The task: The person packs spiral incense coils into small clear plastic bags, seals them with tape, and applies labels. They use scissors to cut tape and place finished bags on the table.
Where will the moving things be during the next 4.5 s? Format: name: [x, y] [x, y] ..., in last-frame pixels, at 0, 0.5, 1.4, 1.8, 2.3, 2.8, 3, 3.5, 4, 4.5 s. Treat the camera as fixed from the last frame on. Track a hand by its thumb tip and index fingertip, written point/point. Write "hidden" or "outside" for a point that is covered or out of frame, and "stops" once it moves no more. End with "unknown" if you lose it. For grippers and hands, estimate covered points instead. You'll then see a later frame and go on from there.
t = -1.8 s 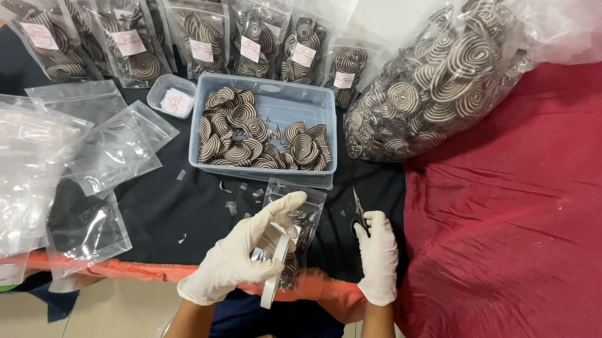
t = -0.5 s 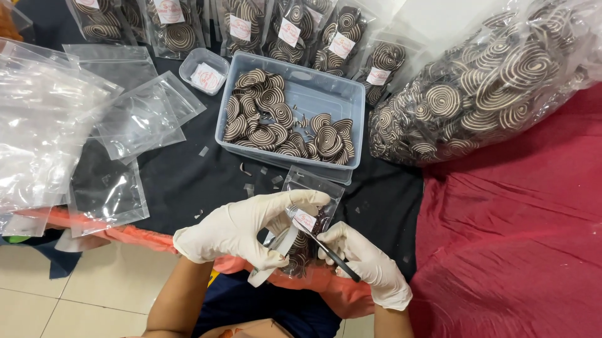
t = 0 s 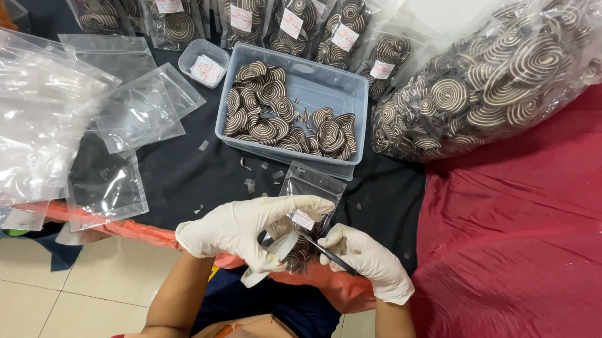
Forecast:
black-handled scissors: [326, 253] [354, 242] [386, 192] stops
roll of clear tape: [269, 257] [246, 230] [264, 252] [262, 244] [226, 183] stops
left hand: [281, 264]/[327, 198] [250, 236]/[292, 176] [265, 260]/[320, 190] [275, 242]/[293, 170] [285, 191]/[283, 159] [305, 198]/[300, 178] [306, 201]/[299, 174] [307, 207]/[312, 187] [303, 211]/[297, 183] [294, 211]/[293, 190]
right hand: [329, 261]/[326, 246] [373, 258]/[349, 246] [346, 207]/[350, 184] [311, 198]/[314, 189] [326, 196]/[328, 193] [329, 204]/[332, 200] [327, 209]/[330, 205] [333, 215]/[333, 207] [319, 222]/[330, 220] [314, 222]/[326, 221]

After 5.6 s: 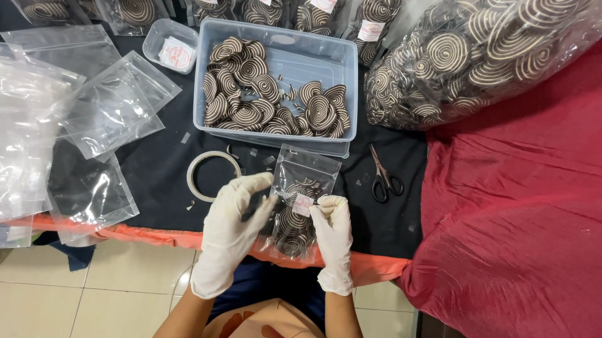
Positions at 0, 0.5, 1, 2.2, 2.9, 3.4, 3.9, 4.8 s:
left hand: [276, 197]/[274, 180] [322, 252]/[306, 210] [312, 253]/[306, 212] [285, 215]/[269, 184] [296, 205]/[288, 184] [293, 214]/[287, 178] [295, 214]/[291, 173] [288, 199]/[287, 182]
right hand: [312, 206]/[323, 203] [312, 208]/[319, 205] [312, 207]/[321, 203] [323, 215]/[332, 198] [342, 207]/[338, 195] [302, 221]/[327, 182] [305, 212]/[323, 183] [313, 204]/[320, 183]

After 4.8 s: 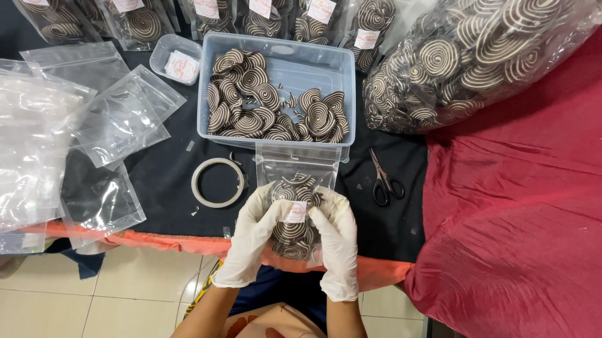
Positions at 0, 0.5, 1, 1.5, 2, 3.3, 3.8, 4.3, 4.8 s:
roll of clear tape: [217, 182] [217, 182] [217, 182] [217, 182] [217, 182] [223, 180] [252, 197] [290, 204] [291, 201]
small labelled bag of coils: [295, 204] [292, 203] [291, 200] [295, 198] [293, 200] [309, 189] stops
left hand: [287, 203]/[287, 187] [293, 214]/[286, 174] [303, 213]/[287, 181] [309, 212]/[284, 170] [302, 210]/[278, 172] [238, 201]/[216, 147] [267, 236]/[226, 164] [306, 239]/[266, 174] [307, 218]/[267, 188]
right hand: [311, 208]/[318, 187] [310, 206]/[311, 179] [309, 210]/[316, 190] [326, 214]/[320, 195] [323, 213]/[317, 193] [214, 234]/[199, 231] [335, 218]/[343, 197] [309, 231]/[320, 205] [317, 225]/[327, 207]

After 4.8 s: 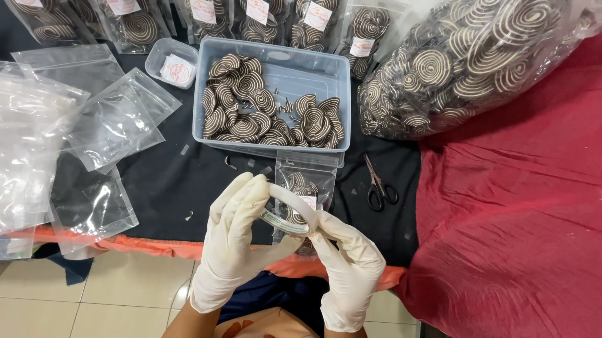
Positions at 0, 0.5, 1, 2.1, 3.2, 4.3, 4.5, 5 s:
roll of clear tape: [286, 208] [284, 210] [281, 211] [293, 223] [295, 215] [307, 230] stops
left hand: [301, 226]/[262, 195] [301, 232]/[261, 190] [302, 240]/[258, 190] [315, 248]/[276, 208] [308, 234]/[284, 189] [310, 224]/[306, 214] [309, 225]/[307, 216] [311, 218]/[312, 213]
right hand: [312, 232]/[322, 214] [310, 236]/[321, 216] [305, 235]/[317, 233] [310, 247]/[310, 266] [309, 280]/[303, 292] [327, 251]/[321, 254] [329, 253]/[323, 254] [336, 247]/[330, 246]

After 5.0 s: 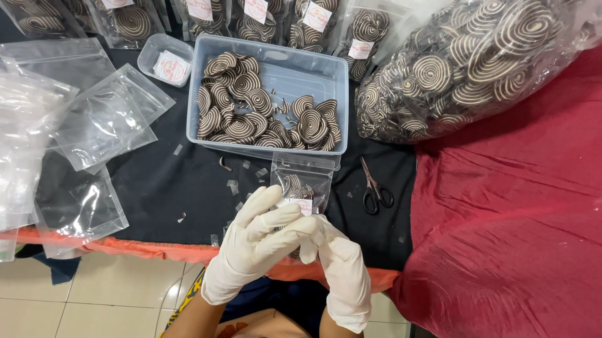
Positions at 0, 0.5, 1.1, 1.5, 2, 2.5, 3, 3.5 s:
roll of clear tape: [299, 232] [298, 229] [296, 229] [293, 230] [289, 231] [286, 224] [290, 223] [305, 248]
left hand: [306, 226]/[308, 224] [297, 213]/[308, 222] [294, 217]/[305, 223] [295, 222]/[295, 226] [286, 220]/[291, 227] [293, 225]/[280, 201] [300, 229]/[292, 205] [314, 285]/[319, 205]
right hand: [329, 251]/[323, 250] [330, 242]/[322, 240] [315, 250]/[304, 242] [319, 229]/[298, 225] [308, 235]/[290, 222] [309, 232]/[315, 219] [322, 216]/[315, 219] [341, 207]/[333, 214]

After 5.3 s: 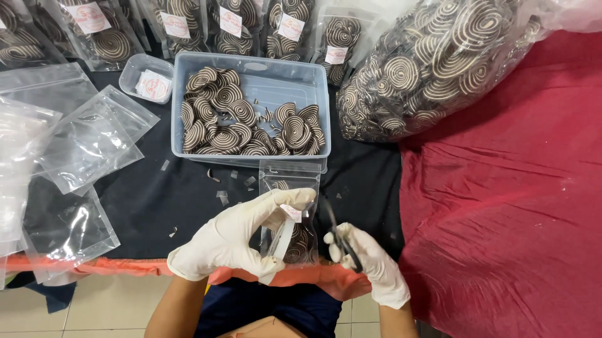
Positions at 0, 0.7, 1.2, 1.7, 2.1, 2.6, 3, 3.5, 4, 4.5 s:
black-handled scissors: [339, 237] [322, 261] [315, 260] [319, 251] [341, 237] [330, 247] [324, 256] [309, 262] [349, 202] [351, 203]
roll of clear tape: [276, 250] [264, 271] [260, 272] [241, 277] [214, 216] [211, 192] stops
left hand: [279, 263]/[307, 196] [270, 290]/[314, 226] [258, 283]/[307, 231] [236, 285]/[295, 216] [233, 232]/[238, 180] [268, 214]/[278, 186] [280, 217]/[284, 190] [278, 206]/[258, 182] [262, 199]/[238, 179] [278, 209]/[256, 203]
right hand: [341, 229]/[332, 234] [327, 281]/[316, 266] [312, 260]/[305, 267] [321, 262]/[317, 250] [344, 247]/[342, 239] [341, 262]/[333, 248] [329, 270]/[323, 261] [309, 291]/[304, 267] [360, 215]/[362, 204] [300, 227]/[315, 220]

